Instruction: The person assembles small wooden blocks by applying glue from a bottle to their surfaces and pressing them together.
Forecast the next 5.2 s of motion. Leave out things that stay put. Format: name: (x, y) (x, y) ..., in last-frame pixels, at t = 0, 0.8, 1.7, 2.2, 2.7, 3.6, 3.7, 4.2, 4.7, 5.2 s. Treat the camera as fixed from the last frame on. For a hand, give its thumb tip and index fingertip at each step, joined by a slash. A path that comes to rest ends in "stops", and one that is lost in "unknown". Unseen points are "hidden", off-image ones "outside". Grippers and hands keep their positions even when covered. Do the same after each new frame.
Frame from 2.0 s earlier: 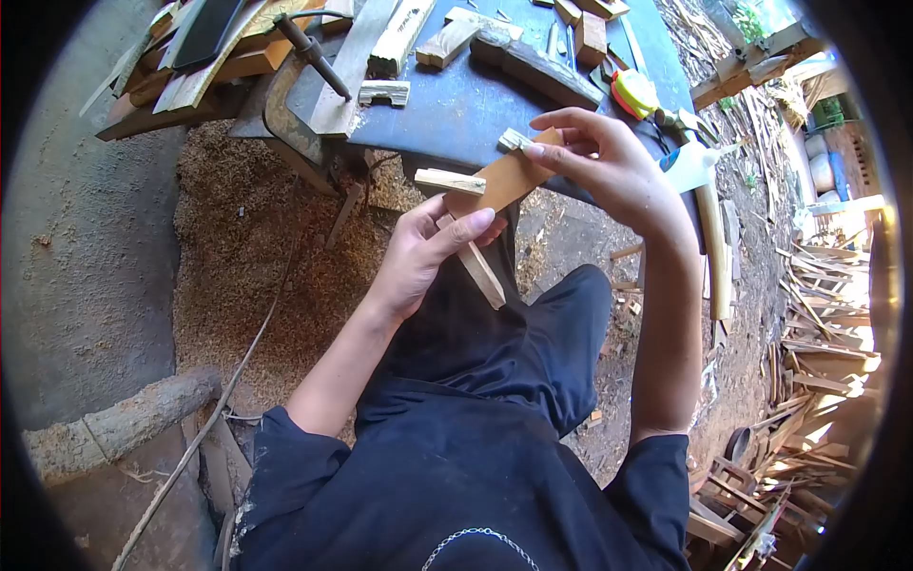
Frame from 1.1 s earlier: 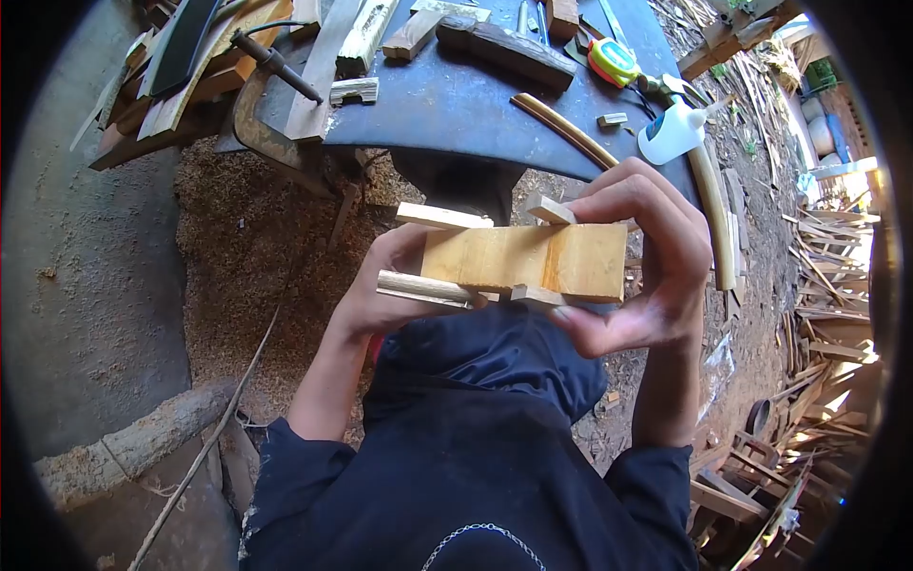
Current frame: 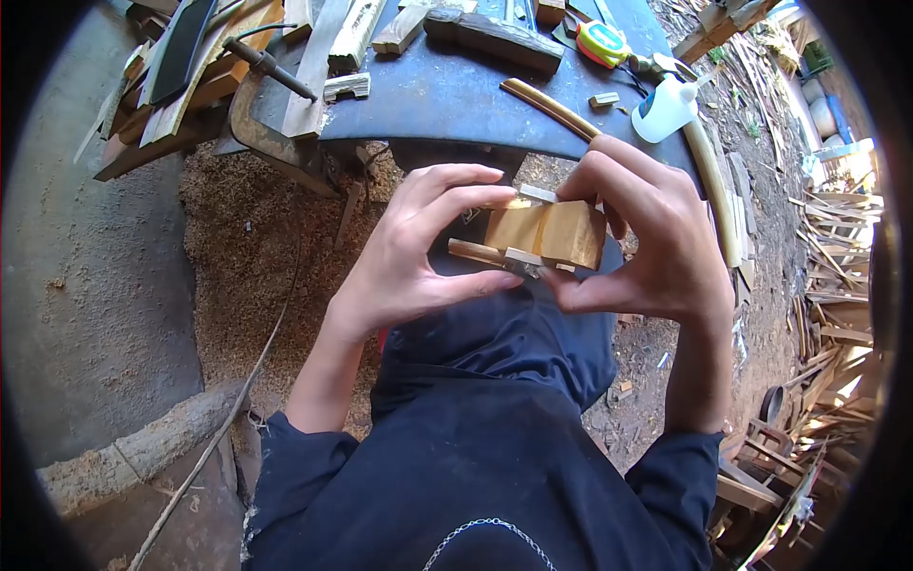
wooden block assembly with thin legs: (535, 233) (529, 230) (534, 252) (508, 206) (510, 202) (560, 324) (560, 322) (465, 56) (465, 38) (483, 48)
left hand: (500, 282)/(505, 196) (513, 275)/(518, 206) (509, 284)/(524, 219) (502, 247)/(489, 189) (509, 234)/(492, 187) (522, 362)/(562, 292) (517, 351)/(554, 288) (485, 100)/(473, 52) (486, 71)/(467, 34) (500, 81)/(476, 36)
right hand: (558, 262)/(576, 201) (553, 266)/(554, 188) (551, 277)/(552, 211) (550, 226)/(570, 131) (541, 198)/(561, 153) (614, 349)/(558, 305) (611, 347)/(555, 296) (667, 201)/(656, 118) (647, 227)/(641, 163) (614, 198)/(613, 156)

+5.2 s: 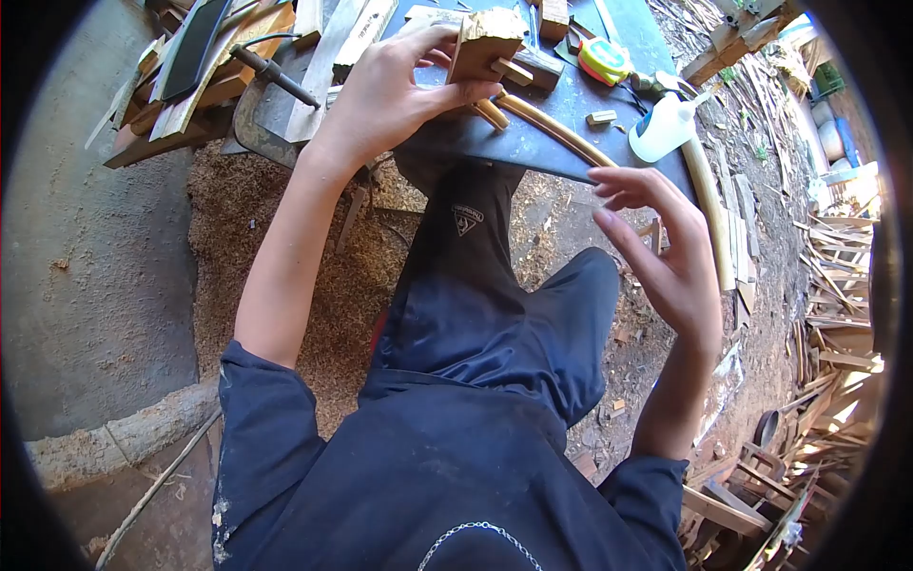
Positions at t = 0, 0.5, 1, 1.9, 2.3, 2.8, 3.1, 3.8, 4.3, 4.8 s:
wooden block assembly with thin legs: (478, 64) (472, 70) (455, 77) (462, 77) (463, 75) (479, 74) (486, 73) (475, 70) (475, 69) (467, 75)
long curved wooden stick: (559, 130) (562, 133) (579, 129) (564, 129) stops
left hand: (492, 98)/(472, 51) (489, 113)/(458, 52) (395, 152)/(358, 87) (387, 119)/(389, 73) (386, 117)/(391, 68) (390, 99)/(353, 41) (428, 119)/(408, 66) (415, 90)/(405, 73) (410, 81)/(388, 49) (404, 109)/(380, 75)
right hand: (598, 218)/(599, 175) (592, 163)/(600, 138) (608, 160)/(612, 142) (555, 168)/(561, 141) (518, 149)/(526, 120) (502, 122)/(512, 105) (508, 123)/(517, 106) (498, 130)/(506, 111) (518, 141)/(520, 117) (612, 118)/(613, 117)

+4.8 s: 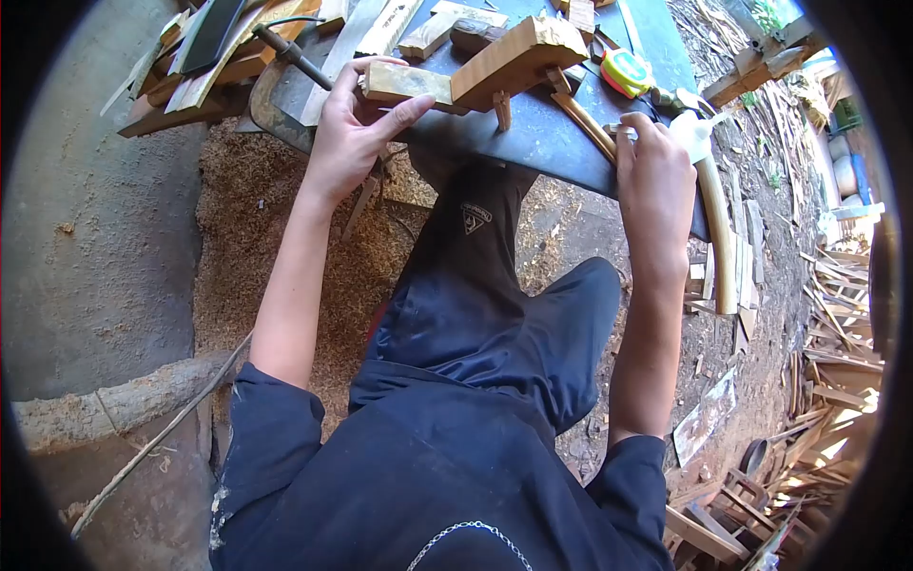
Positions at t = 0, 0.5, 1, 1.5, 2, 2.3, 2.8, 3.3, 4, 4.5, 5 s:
small pale wooden block: (621, 131) (615, 128) (489, 129) (471, 126) (463, 120) stops
left hand: (423, 102)/(401, 66) (429, 102)/(405, 73) (426, 106)/(401, 75) (428, 108)/(401, 84) (427, 108)/(401, 81) (426, 110)/(402, 78) (416, 107)/(397, 72) (415, 100)/(404, 72) (415, 101)/(402, 71) (379, 115)/(341, 56) (437, 114)/(439, 54)
right hand: (630, 130)/(631, 129) (624, 128)/(632, 141) (490, 145)/(506, 142) (477, 164)/(485, 134) (468, 170)/(477, 130) (461, 176)/(470, 130) (467, 178)/(481, 138) (476, 181)/(492, 143) (484, 189)/(497, 149) (536, 195)/(555, 160) (662, 156)/(737, 152)

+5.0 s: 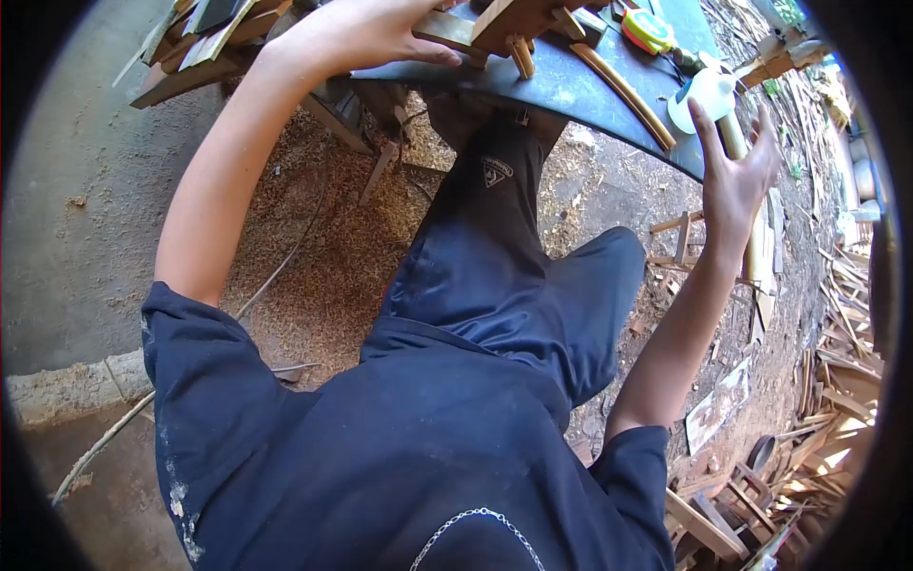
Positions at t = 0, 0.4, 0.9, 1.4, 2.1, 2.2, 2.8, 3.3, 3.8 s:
wooden block assembly with thin legs: (499, 21) (499, 28) (501, 29) (490, 34) (488, 25) (490, 26) (490, 40) (497, 50) (493, 52)
white plastic glue bottle: (702, 100) (702, 99) (703, 101) (705, 97) (706, 98) (706, 98) (712, 106) (672, 154) (579, 167)
left hand: (456, 53)/outside (462, 57)/(467, 20) (475, 61)/(467, 28) (465, 52)/(468, 29) (475, 65)/(495, 26) (483, 67)/(498, 26) (469, 64)/(460, 11) (456, 67)/(464, 23) (434, 62)/(451, 14)
right hand: (687, 106)/(761, 112) (671, 86)/(714, 81) (679, 87)/(709, 81) (677, 88)/(708, 81) (679, 88)/(708, 83) (679, 88)/(707, 83) (682, 95)/(728, 96) (625, 159)/(684, 135) (555, 179)/(593, 136)

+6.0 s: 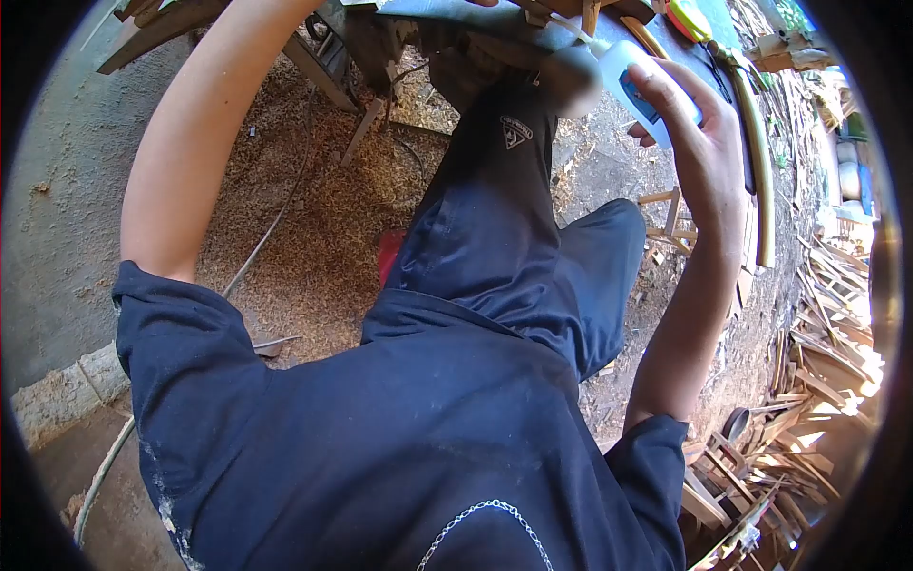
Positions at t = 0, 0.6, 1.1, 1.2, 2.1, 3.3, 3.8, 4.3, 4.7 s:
wooden block assembly with thin legs: hidden (562, 6) (563, 5) (564, 6) (560, 5) (563, 2) outside stops
white plastic glue bottle: hidden (652, 84) (650, 82) (650, 82) (632, 130) (663, 160) (774, 165) (756, 28) outside

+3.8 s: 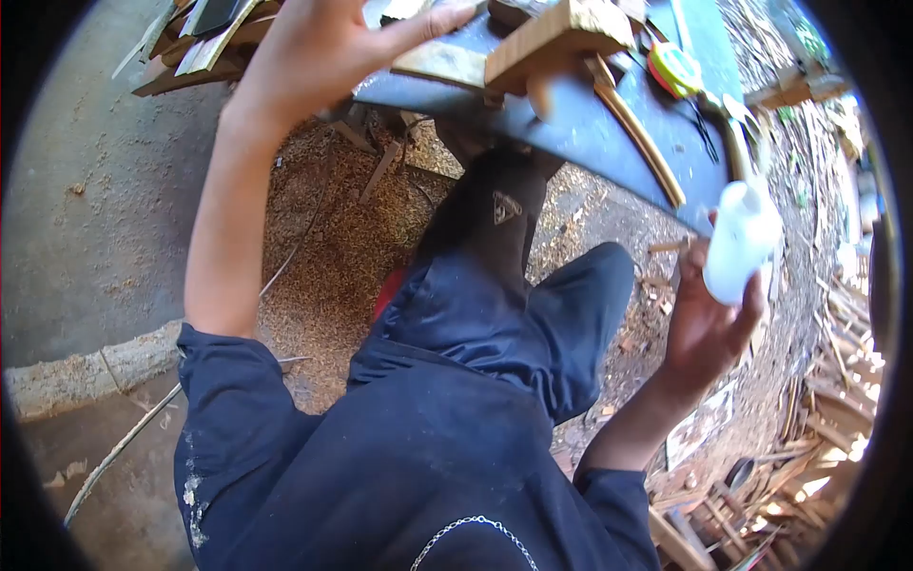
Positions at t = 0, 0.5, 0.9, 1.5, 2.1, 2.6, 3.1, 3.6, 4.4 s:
wooden block assembly with thin legs: (525, 54) (525, 54) (523, 52) (538, 86) (527, 84) (537, 78) (543, 80) (546, 59) (546, 59)
white plastic glue bottle: (740, 243) (738, 79) (672, 15) (613, 15) (620, 34) (628, 36) (692, 33) (752, 73) (739, 138)
left hand: (456, 16)/outside (418, 9)/outside (428, 37)/outside (415, 83)/(453, 29) (429, 69)/(452, 39) (442, 63)/(465, 38) (438, 84)/(468, 32) (500, 62)/outside (571, 286)/(595, 263)
right hand: (760, 277)/(732, 214) (774, 80)/(732, 76) outside/(681, 11) outside/(618, 9) (627, 5)/(628, 29) (635, 3)/(635, 33) (712, 16)/(678, 37) (771, 75)/(736, 70) (714, 141)/(746, 124)

